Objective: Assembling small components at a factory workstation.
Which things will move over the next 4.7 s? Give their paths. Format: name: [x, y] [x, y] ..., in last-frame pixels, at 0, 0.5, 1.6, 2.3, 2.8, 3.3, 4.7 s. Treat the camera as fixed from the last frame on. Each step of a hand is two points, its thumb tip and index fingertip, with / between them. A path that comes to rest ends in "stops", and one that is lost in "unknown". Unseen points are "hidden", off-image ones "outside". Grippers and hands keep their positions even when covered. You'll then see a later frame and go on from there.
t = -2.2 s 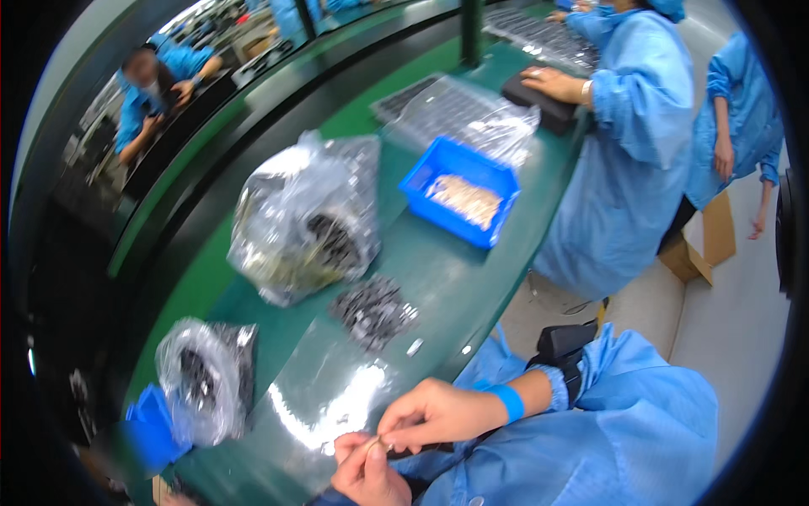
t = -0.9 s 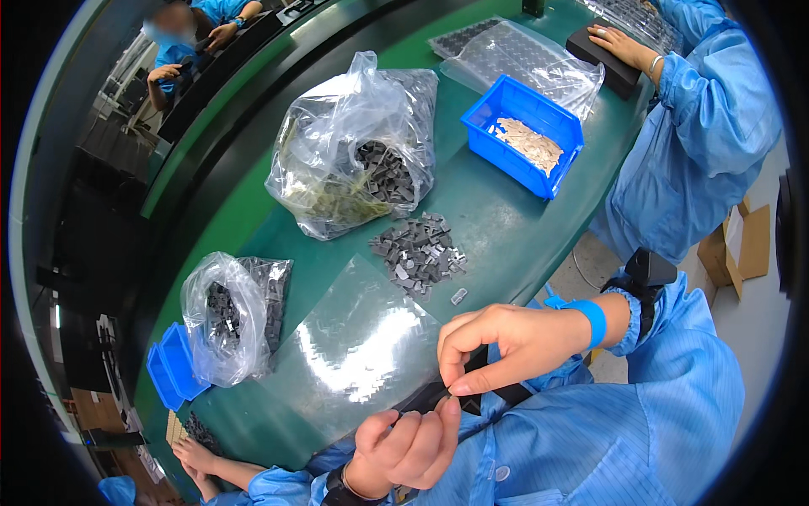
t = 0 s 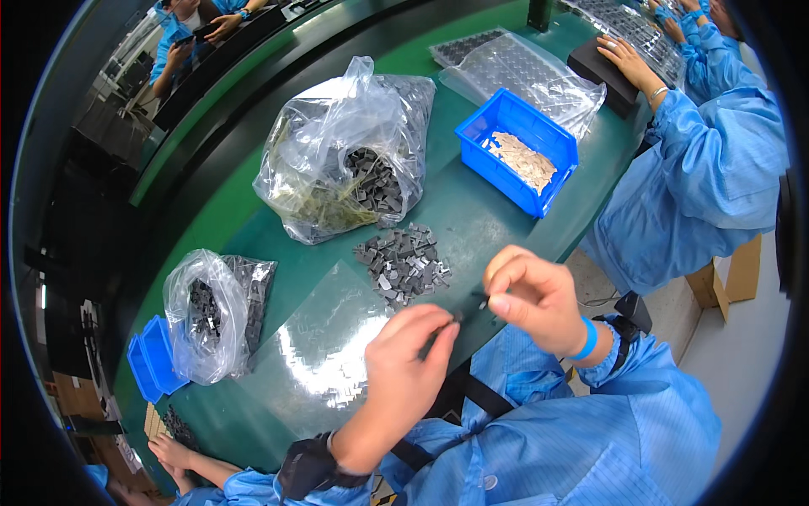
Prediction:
small black plastic clip: [455, 318] [380, 429] [326, 428] [342, 420] [346, 423] [346, 423] [355, 431]
thin black adhesive strip: [484, 304] [419, 384] [348, 412] [361, 406] [364, 405] hidden hidden
left hand: [450, 333]/[448, 323] [401, 402]/[409, 387] [355, 429]/[346, 408] [373, 426]/[363, 407] [376, 426]/[363, 407] [375, 428]/[361, 410] [384, 431]/[346, 392]
right hand: [489, 311]/[490, 300] [426, 413]/[422, 384] [370, 417]/[364, 416] [372, 415]/[370, 411] [372, 416]/[376, 412] [373, 418]/[374, 408] [383, 420]/[388, 423]

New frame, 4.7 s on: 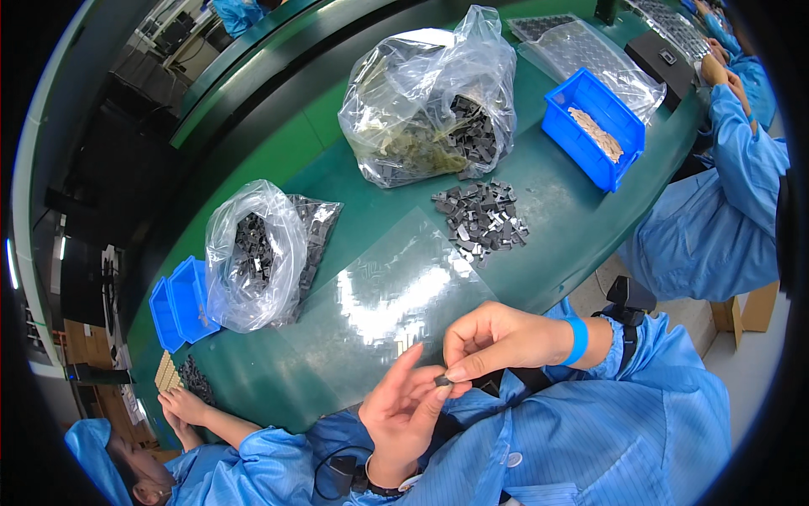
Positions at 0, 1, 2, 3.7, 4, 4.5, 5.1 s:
clear plastic liner sheet: [388, 305] [388, 305] [388, 305] [397, 338] [397, 338] [399, 330] [387, 313]
thin black adhesive strip: hidden hidden hidden hidden hidden [414, 379] [427, 335]
tiny tan backing paper: hidden hidden hidden hidden hidden [414, 378] [427, 362]
left hand: [447, 389]/[414, 343] [419, 380]/[435, 362] [258, 341]/[228, 319] [417, 399]/[398, 386] [418, 398]/[398, 384] [418, 393]/[402, 379] [399, 394]/[428, 382]
right hand: [454, 375]/[456, 379] [448, 375]/[455, 356] [455, 385]/[433, 368] [420, 392]/[414, 381] [421, 385]/[416, 377] [428, 384]/[422, 373] [444, 342]/[439, 335]

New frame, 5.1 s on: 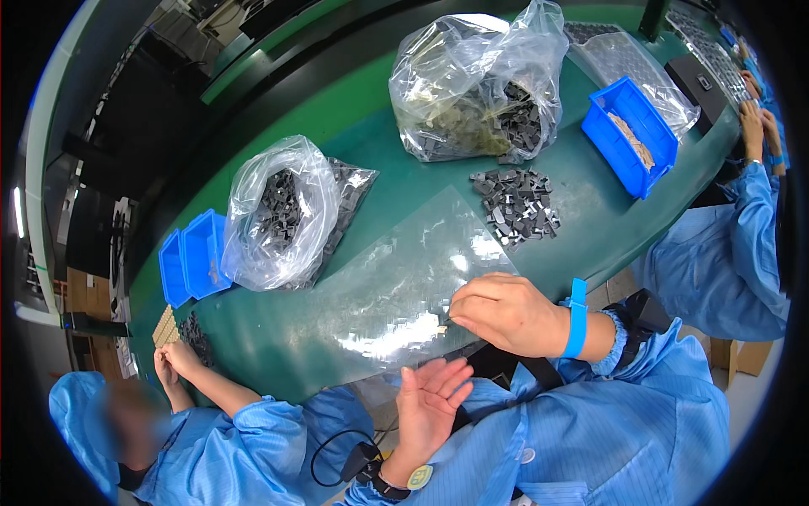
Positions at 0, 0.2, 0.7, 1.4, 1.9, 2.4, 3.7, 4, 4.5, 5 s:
thin black adhesive strip: [447, 314] [452, 334] [485, 417] [469, 374] [449, 363] [461, 365] [407, 359] [444, 350] [513, 348] [554, 257]
tiny tan backing paper: [445, 340] [452, 334] [486, 418] [463, 383] [449, 362] [462, 364] [617, 187] hidden hidden hidden
left hand: [408, 372]/[439, 364] [448, 398]/[483, 404] [462, 415]/[486, 413] [472, 381]/[478, 368] [453, 371]/[462, 361] [459, 372]/[462, 355] [414, 365]/[410, 355] [427, 361]/[429, 349] [489, 377]/[509, 372] [497, 274]/[495, 247]
right hand: [463, 323]/[460, 315] [475, 334]/[467, 324] [505, 404]/[491, 400] [483, 377]/[478, 366] [493, 352]/[484, 345] [482, 366]/[475, 358] [628, 192]/[624, 187] [656, 122]/[657, 116] [533, 343]/[520, 338] [565, 258]/[564, 257]

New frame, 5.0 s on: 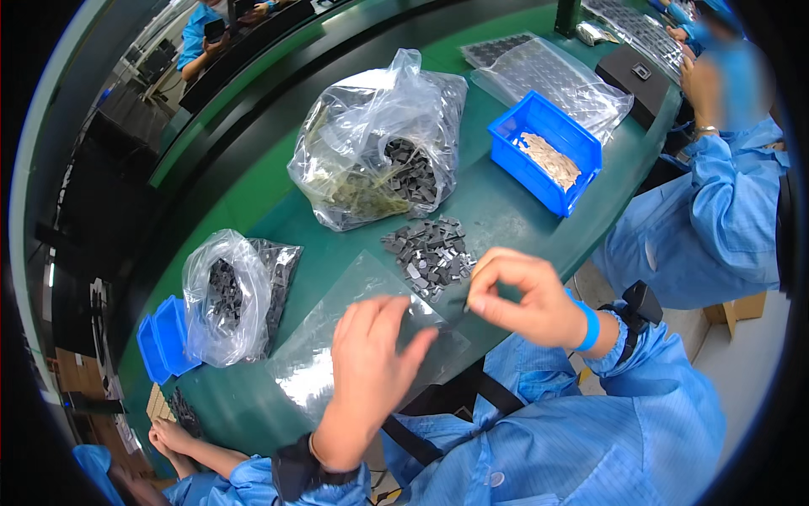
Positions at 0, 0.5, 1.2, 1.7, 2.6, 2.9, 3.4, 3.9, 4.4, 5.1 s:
small black plastic clip: hidden hidden [411, 366] [413, 389] [410, 390] [411, 390] [414, 389] [415, 389] [412, 397] [425, 402]
thin black adhesive strip: [468, 306] [487, 268] [447, 336] [422, 410] [411, 381] [413, 379] [410, 376] [412, 376] hidden hidden
left hand: [422, 327]/[411, 305] [426, 282]/[422, 267] [397, 374]/[407, 350] [402, 398]/[402, 367] [410, 404]/[401, 376] [413, 403]/[401, 378] [417, 402]/[406, 380] [418, 402]/[409, 382] [417, 409]/[406, 392] [427, 406]/[406, 372]
right hand: [478, 305]/[480, 303] [498, 277]/[500, 274] [456, 360]/[452, 331] [431, 408]/[424, 401] [428, 386]/[425, 384] [426, 385]/[422, 382] [427, 388]/[428, 384] [421, 389]/[431, 382] [418, 395]/[423, 380] [427, 402]/[433, 401]

